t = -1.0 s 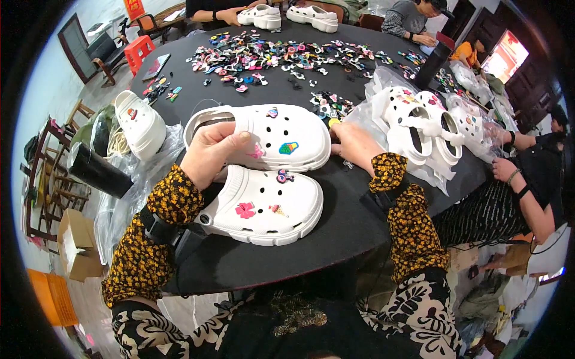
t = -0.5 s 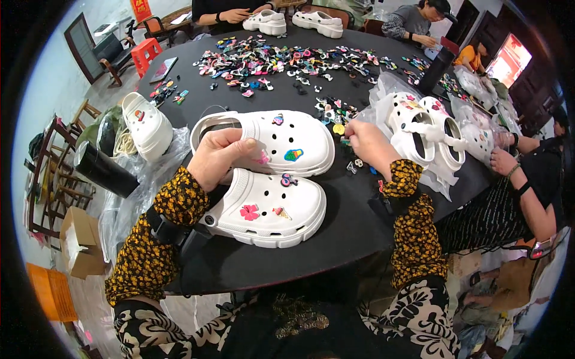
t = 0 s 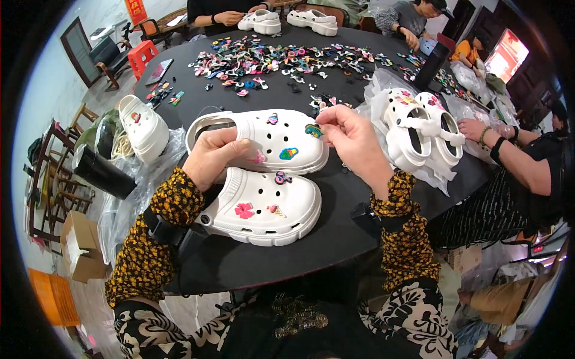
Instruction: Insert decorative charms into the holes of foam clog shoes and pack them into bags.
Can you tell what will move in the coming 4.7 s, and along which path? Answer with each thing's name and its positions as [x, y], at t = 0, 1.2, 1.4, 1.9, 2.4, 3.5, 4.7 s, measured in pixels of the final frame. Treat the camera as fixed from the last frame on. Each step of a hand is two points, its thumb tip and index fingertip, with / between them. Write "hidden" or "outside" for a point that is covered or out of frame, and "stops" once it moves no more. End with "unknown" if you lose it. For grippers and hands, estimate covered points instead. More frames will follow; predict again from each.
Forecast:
teal and yellow shoe charm: [314, 131] [306, 142] [303, 144] [303, 136] [296, 130] [292, 134] [289, 127]
left hand: [247, 141]/[258, 142] [249, 144]/[259, 145] [250, 144]/[260, 146] [250, 146]/[259, 149] [252, 146]/[260, 153] [253, 144]/[261, 153] [260, 147]/[264, 154]
right hand: [325, 126]/[320, 123] [318, 141]/[312, 135] [314, 150]/[309, 139] [312, 143]/[308, 133] [304, 138]/[301, 128] [292, 143]/[294, 132] [298, 135]/[295, 127]

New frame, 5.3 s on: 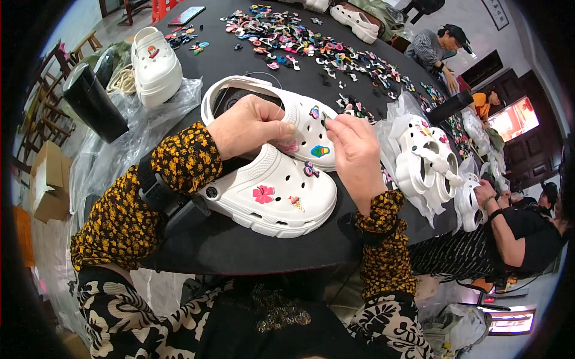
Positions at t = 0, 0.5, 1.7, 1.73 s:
right hand: [333, 136]/[331, 124] [329, 145]/[321, 128] [352, 189]/[340, 180] [352, 193]/[341, 183]

